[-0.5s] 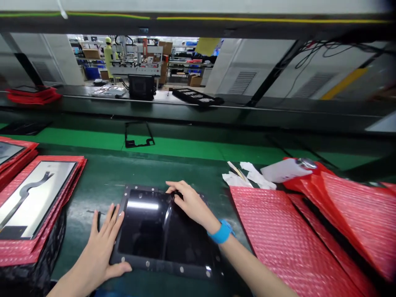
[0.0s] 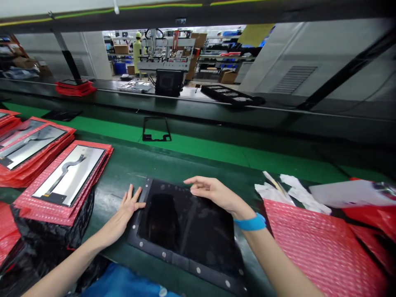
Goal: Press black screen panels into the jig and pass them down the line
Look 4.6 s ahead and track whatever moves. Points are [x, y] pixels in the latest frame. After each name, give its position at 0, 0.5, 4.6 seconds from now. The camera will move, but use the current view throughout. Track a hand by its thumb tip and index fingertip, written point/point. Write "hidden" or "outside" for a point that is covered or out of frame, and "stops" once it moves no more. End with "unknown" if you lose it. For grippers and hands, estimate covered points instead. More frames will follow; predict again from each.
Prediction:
black glossy screen panel: [187, 226] [204, 221] [134, 122]
black plastic bezel frame: [157, 129] [157, 129] [158, 205]
left hand: [136, 203]/[150, 202] [162, 195]/[162, 195] [148, 224]/[154, 210]
right hand: [190, 190]/[185, 184] [208, 180]/[203, 176] unknown

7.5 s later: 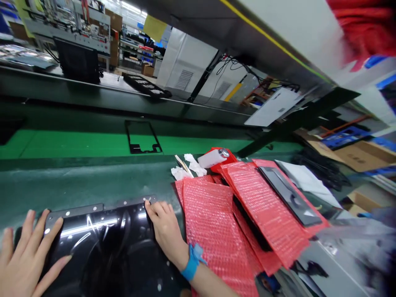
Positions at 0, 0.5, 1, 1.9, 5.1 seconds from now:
black glossy screen panel: [105, 252] [105, 263] [106, 267] [162, 151] [69, 136]
black plastic bezel frame: [143, 137] [143, 137] [143, 137] [143, 137] [82, 283]
right hand: [155, 216]/[143, 204] [162, 279]/[158, 217] [144, 242]/[140, 216] [220, 183]/[222, 163] [195, 238]/[195, 207]

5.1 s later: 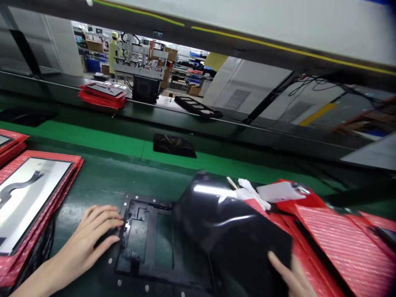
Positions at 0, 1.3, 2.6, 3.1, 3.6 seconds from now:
black glossy screen panel: [232, 239] [168, 242] [163, 238] [154, 242] [161, 246]
left hand: [115, 236]/[123, 224] [119, 232]/[131, 211] unknown
right hand: [257, 269]/[257, 236] [197, 227]/[208, 211] [205, 226]/[194, 208] [208, 290]/[208, 229] [204, 229]/[194, 213]

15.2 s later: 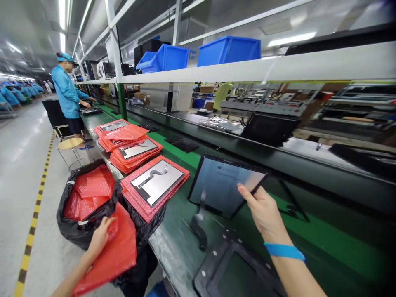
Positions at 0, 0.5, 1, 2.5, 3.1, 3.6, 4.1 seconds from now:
LCD module with ribbon cable: [226, 186] [222, 185] [216, 184] [206, 176] stops
right hand: [239, 186]/[239, 179] [240, 183]/[239, 177] [238, 188]/[236, 180] [244, 202]/[242, 206] [234, 187]/[230, 186] [234, 195]/[231, 197] [238, 188]/[235, 187]

